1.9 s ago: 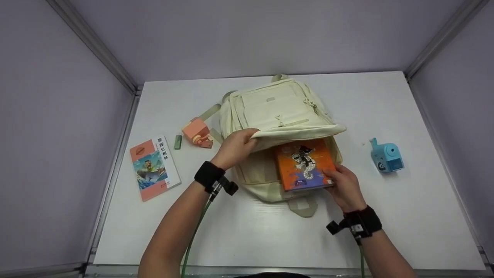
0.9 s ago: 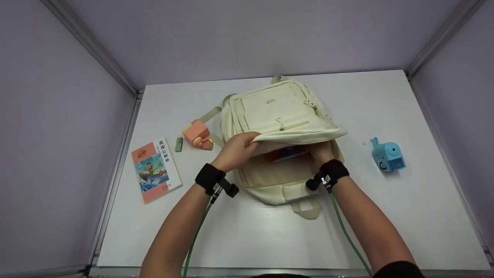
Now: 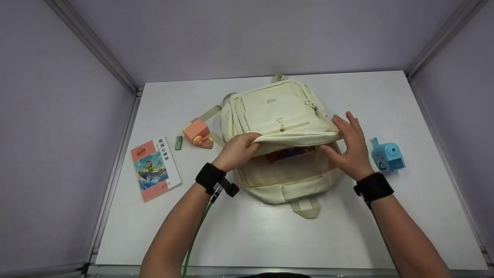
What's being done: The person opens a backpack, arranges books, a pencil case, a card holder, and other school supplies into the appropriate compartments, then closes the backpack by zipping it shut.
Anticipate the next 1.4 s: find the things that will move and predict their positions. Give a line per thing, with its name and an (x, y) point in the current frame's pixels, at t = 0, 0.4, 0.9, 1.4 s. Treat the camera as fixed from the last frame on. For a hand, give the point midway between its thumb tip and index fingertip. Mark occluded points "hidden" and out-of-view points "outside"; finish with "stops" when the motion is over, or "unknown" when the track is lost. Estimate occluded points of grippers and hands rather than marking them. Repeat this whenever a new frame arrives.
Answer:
right hand: (327, 132) (312, 137) (309, 144) (302, 135)

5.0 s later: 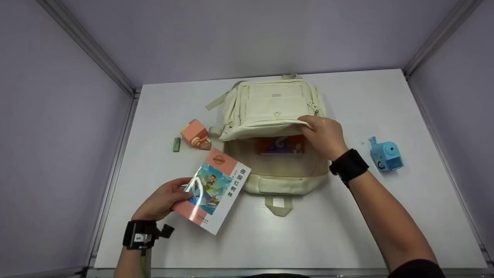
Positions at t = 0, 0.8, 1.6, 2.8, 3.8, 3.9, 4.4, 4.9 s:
pink and white illustrated book: (211, 191) (280, 157) (283, 152) (294, 152) hidden hidden hidden hidden
left hand: (197, 185) (266, 150) (274, 151) (284, 154) (266, 172) (266, 173) (282, 177) (287, 178)
right hand: (297, 123) (295, 124) (297, 125) (297, 137) (297, 172) (296, 174) (294, 176) (323, 142)

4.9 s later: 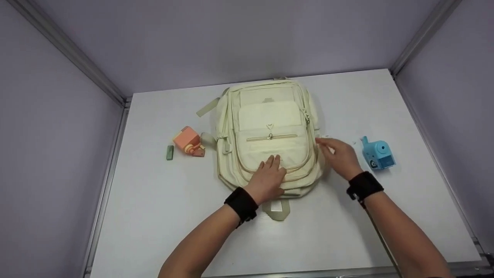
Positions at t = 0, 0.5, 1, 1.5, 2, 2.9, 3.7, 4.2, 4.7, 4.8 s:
left hand: (282, 182) (291, 172) (306, 153) (304, 153) (304, 153) (304, 152) (304, 151) (315, 172) (311, 167) (310, 167)
right hand: (316, 143) (322, 132) (321, 133) (318, 133) (317, 131) (321, 131) (326, 149) (325, 149) (326, 154) (327, 156)

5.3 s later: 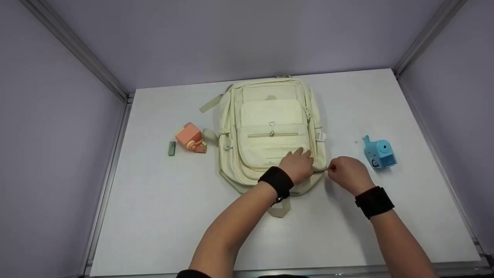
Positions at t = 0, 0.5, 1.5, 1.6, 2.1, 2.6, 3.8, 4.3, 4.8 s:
left hand: (311, 162) (312, 168) (278, 172) (277, 172) (276, 171) (281, 172) (278, 185) (268, 186) (250, 184)
right hand: (329, 170) (320, 178) (310, 182) (306, 183) (288, 185) (285, 186) (290, 175) (291, 177) (295, 175)

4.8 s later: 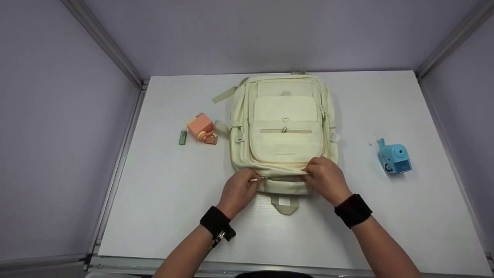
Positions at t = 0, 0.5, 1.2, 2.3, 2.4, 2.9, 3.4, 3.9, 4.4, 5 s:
left hand: (259, 179) (257, 180) (256, 180) (236, 169) (236, 171) (234, 170) (229, 156) (228, 140) (228, 132) (230, 133)
right hand: (305, 173) (285, 171) (271, 172) (276, 172) (268, 170) (256, 168) stops

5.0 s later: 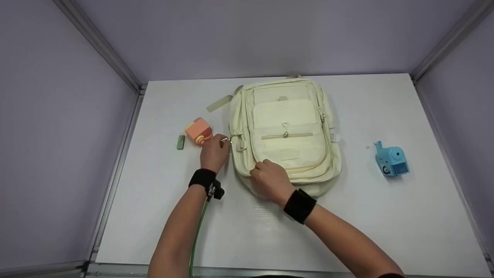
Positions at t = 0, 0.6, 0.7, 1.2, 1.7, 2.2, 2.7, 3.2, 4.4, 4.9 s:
left hand: (229, 138) (267, 140) (275, 142) (302, 154) (308, 158) unknown
right hand: (254, 175) (254, 178) (256, 178) (314, 152) (330, 127) (322, 117) (321, 119) (331, 128) (333, 146) (334, 155)

